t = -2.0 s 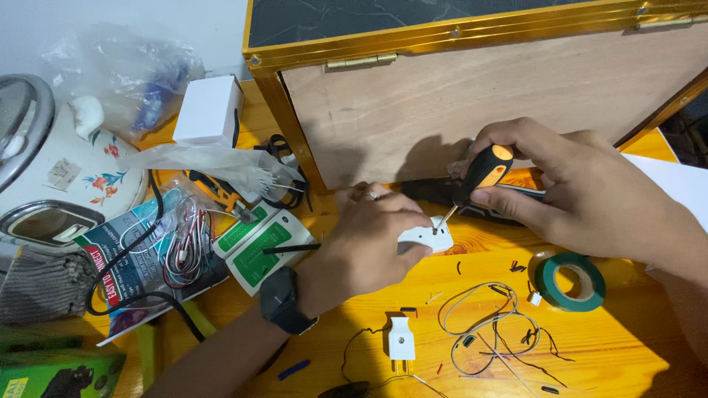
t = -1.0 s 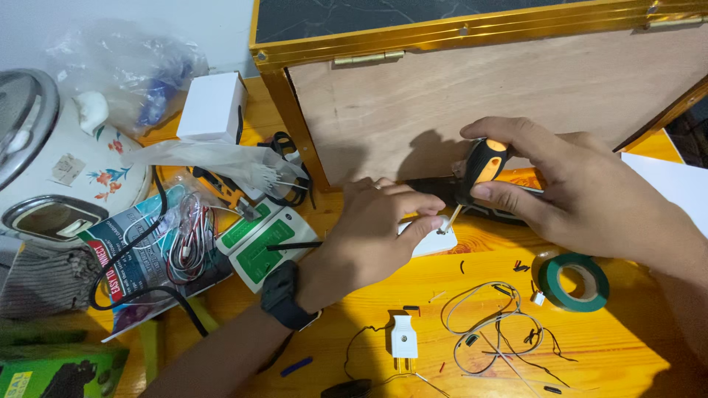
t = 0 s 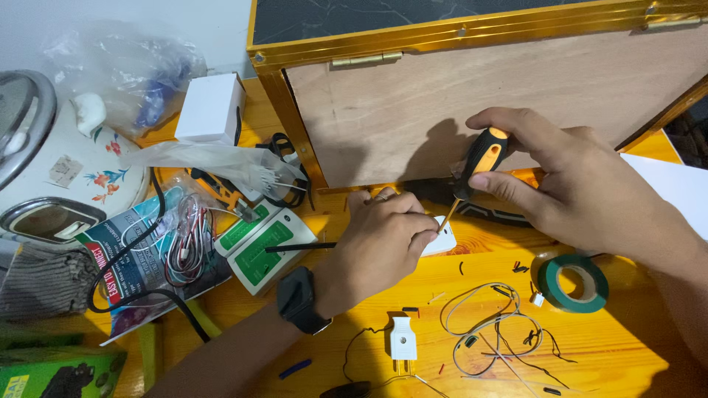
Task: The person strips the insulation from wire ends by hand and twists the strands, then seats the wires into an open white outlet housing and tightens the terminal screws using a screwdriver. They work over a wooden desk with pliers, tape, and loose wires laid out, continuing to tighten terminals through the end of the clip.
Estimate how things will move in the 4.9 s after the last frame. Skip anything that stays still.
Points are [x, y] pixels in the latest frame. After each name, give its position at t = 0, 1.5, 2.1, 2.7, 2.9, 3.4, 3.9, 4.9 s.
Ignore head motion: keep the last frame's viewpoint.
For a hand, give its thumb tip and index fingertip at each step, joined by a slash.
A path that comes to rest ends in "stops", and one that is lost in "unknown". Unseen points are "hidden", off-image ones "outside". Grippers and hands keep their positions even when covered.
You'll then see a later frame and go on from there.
black and orange screwdriver: [476, 170] [515, 133] [507, 140] [464, 176] [470, 174] [472, 187] [473, 188] [463, 189]
left hand: [431, 237]/[435, 236] [428, 201]/[428, 194] [414, 200]/[412, 187] [443, 221]/[428, 202] [443, 219]/[435, 193] [435, 258]/[439, 237] stops
right hand: [480, 187]/[475, 123] [533, 136]/[556, 92] [528, 144]/[541, 101] [470, 207]/[453, 129] [472, 199]/[458, 125] [471, 214]/[452, 152] [473, 212]/[465, 154] [453, 227]/[472, 162]

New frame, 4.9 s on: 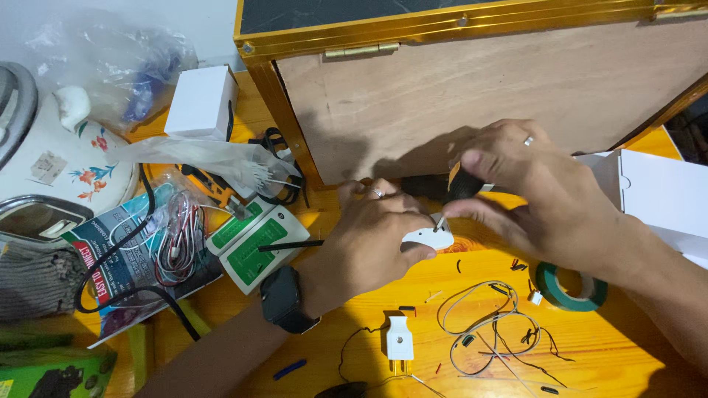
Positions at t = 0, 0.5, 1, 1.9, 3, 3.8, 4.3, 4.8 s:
white outlet strip with black cord: [424, 238] [426, 236] [426, 234] [438, 238] [437, 232] [436, 233] stops
left hand: [430, 257]/[435, 233] [429, 255]/[431, 229] [430, 253]/[432, 227] [425, 228]/[431, 229] [424, 244]/[430, 228] stops
right hand: [452, 223]/[472, 156] [458, 211]/[494, 142] [451, 219]/[473, 147] [472, 208]/[466, 176] [479, 191]/[476, 159] [498, 184]/[490, 164] [462, 184]/[484, 159] [465, 200]/[486, 163]

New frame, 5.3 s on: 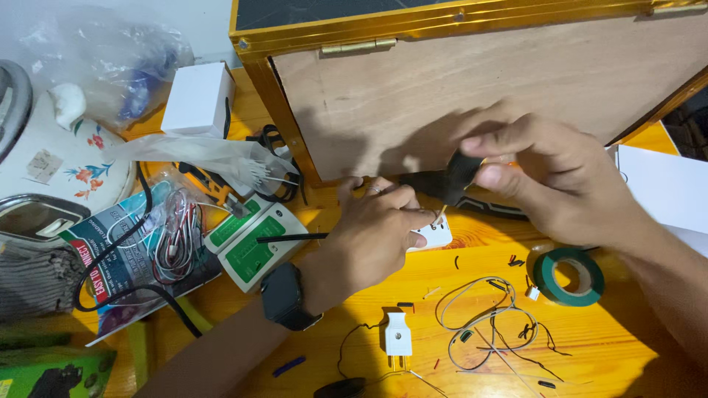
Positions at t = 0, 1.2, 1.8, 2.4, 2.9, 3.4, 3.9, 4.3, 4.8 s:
black and orange screwdriver: [459, 179] [456, 180] [459, 185] [467, 179] [459, 182] [463, 182] [459, 185] [443, 186] [403, 186]
white outlet strip with black cord: [429, 234] [428, 234] [429, 234] [429, 235] [429, 234] [430, 234] [430, 234] [425, 235] [399, 234]
left hand: [420, 244]/[435, 229] [418, 242]/[431, 231] [416, 242]/[429, 233] [417, 242]/[432, 232] [417, 243]/[428, 233] [417, 240]/[430, 231] [417, 242]/[428, 234] [413, 248]/[425, 231] [359, 252]/[380, 219]
right hand: [487, 180]/[483, 160] [481, 188]/[479, 159] [483, 199]/[483, 172] [475, 196]/[481, 159] [487, 194]/[481, 170] [501, 187]/[490, 170] [478, 198]/[479, 172] [462, 214]/[453, 166] [423, 205]/[416, 152]

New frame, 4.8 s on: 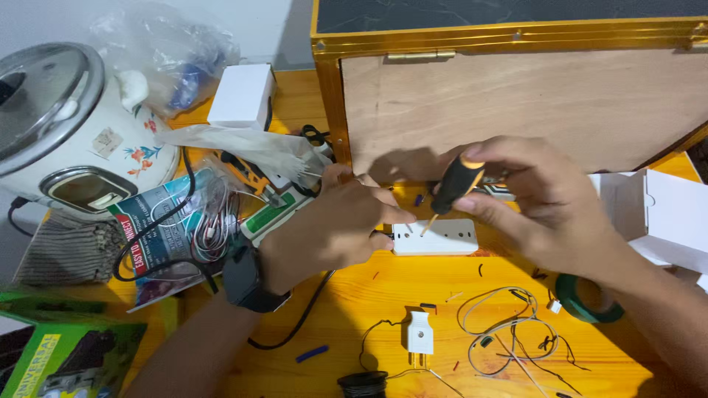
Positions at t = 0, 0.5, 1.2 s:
black and orange screwdriver: [451, 189] [425, 188] [417, 200]
left hand: [394, 251]/[415, 221] [391, 257]/[399, 236] [394, 261]/[404, 239]
right hand: [468, 209]/[470, 158] [438, 207]/[437, 159] [444, 207]/[436, 191]

